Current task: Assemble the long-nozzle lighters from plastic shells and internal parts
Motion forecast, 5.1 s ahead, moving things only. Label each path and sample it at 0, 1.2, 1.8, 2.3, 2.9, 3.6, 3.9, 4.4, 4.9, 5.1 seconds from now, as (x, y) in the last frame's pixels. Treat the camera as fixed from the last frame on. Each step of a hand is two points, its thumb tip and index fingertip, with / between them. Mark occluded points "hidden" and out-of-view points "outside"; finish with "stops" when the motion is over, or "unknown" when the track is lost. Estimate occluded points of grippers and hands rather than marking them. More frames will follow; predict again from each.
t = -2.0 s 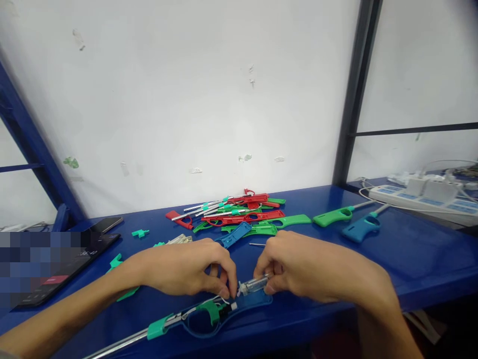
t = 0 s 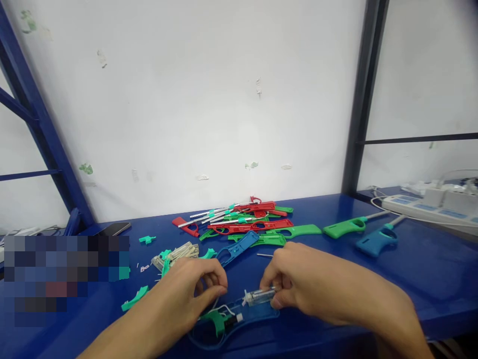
blue lighter shell with metal nozzle and green trigger: (217, 322) (224, 309) stops
clear plastic gas tank: (261, 296) (251, 281) (251, 283) (251, 282) (252, 283) (250, 282) (249, 282) stops
left hand: (225, 287)/(222, 298) (225, 283)/(230, 293) stops
right hand: (280, 304)/(270, 304) (259, 288)/(253, 286) (261, 292)/(254, 289) (261, 291)/(257, 292) (260, 290)/(256, 291) (260, 287)/(250, 288) (259, 287)/(248, 287) (258, 283)/(249, 290) (256, 283)/(247, 291) (257, 284)/(247, 287)

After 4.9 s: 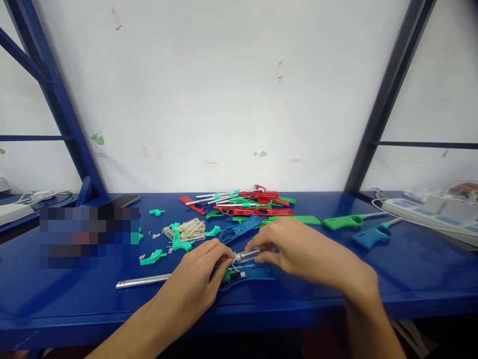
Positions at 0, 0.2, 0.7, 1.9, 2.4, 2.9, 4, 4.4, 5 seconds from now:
clear plastic gas tank: (249, 254) (250, 253) (249, 254) (249, 254) (248, 253) (249, 254) (255, 266) stops
right hand: (258, 257)/(250, 263) (259, 258)/(250, 260) (258, 258)/(250, 263) (256, 257)/(250, 259) (256, 256)/(251, 261) (254, 259)/(250, 262) (262, 271)/(252, 266) (260, 271)/(253, 274) (263, 269)/(249, 264)

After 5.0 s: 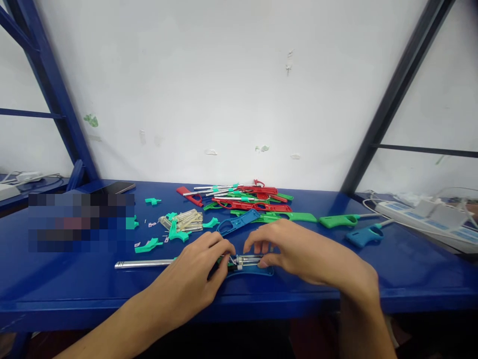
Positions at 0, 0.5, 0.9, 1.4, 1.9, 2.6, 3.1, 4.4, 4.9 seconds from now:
left hand: (227, 255)/(237, 261) (228, 259)/(240, 269) (230, 269)/(240, 272) (231, 269)/(241, 272) (228, 264)/(242, 252) (206, 261)/(214, 272) (203, 262)/(216, 273) (208, 257)/(213, 272) (207, 258)/(219, 262)
right hand: (260, 262)/(245, 257) (264, 259)/(248, 259) (264, 260)/(248, 259) (266, 262)/(250, 259) (261, 263)/(251, 256) (263, 276)/(251, 257) (247, 284)/(231, 253) (247, 266)/(228, 265) (247, 270)/(230, 266)

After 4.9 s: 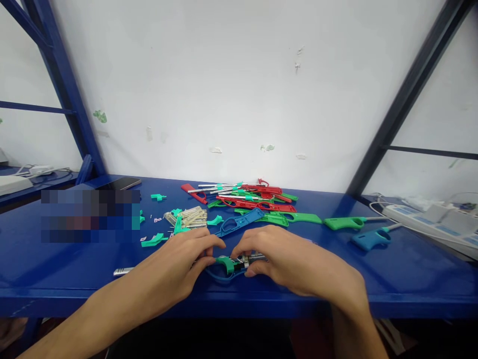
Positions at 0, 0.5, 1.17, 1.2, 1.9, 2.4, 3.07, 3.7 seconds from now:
left hand: (211, 254)/(223, 259) (212, 253)/(220, 267) (210, 253)/(215, 266) (210, 253)/(215, 266) (210, 252)/(217, 270) (211, 254)/(221, 268) (166, 197)/(173, 190) (191, 212)/(197, 208)
right hand: (250, 267)/(234, 263) (249, 266)/(233, 263) (249, 267)/(233, 265) (250, 267)/(233, 265) (250, 268)/(233, 266) (246, 274)/(232, 271) (265, 224)/(265, 224) (267, 235)/(245, 231)

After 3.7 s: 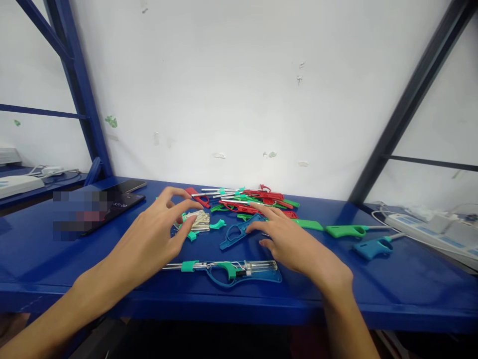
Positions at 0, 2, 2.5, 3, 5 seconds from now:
blue plastic shell cover: (240, 232) (235, 271) (235, 271) (236, 259) (233, 272)
left hand: (196, 215)/(201, 211) (200, 269)/(200, 269) unknown
right hand: (269, 240)/(247, 236) (244, 286)/(236, 266) (244, 289)/(234, 265) (245, 269)/(237, 260) (247, 287)/(237, 266)

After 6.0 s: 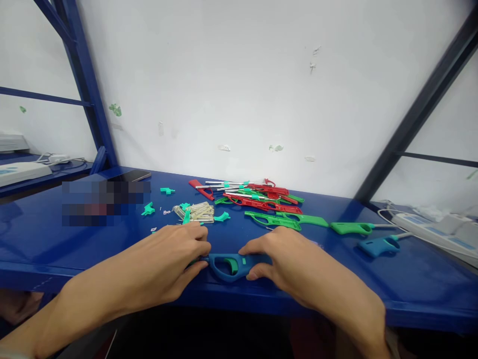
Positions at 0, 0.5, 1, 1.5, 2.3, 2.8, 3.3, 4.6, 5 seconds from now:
blue lighter shell with metal nozzle and green trigger: (232, 268) (231, 269) (235, 261) (235, 244) (235, 243) (239, 235) (239, 238) (234, 217) (219, 234)
blue plastic shell cover: (237, 262) (236, 263) (242, 254) (241, 238) (242, 238) (246, 230) (245, 233) (241, 212) (226, 228)
left hand: (204, 261)/(201, 268) (196, 263)/(199, 273) (208, 253)/(207, 260) (216, 248)/(228, 231) (221, 244)/(228, 234) (203, 231)/(205, 227) (205, 244)/(217, 230) (192, 211)/(206, 206) (213, 242)/(222, 216)
right hand: (248, 273)/(239, 258) (251, 268)/(239, 258) (255, 272)/(247, 254) (251, 256)/(255, 251) (244, 251)/(256, 257) (255, 241)/(266, 251) (253, 246)/(260, 254) (251, 231)/(248, 223) (246, 241)/(242, 232)

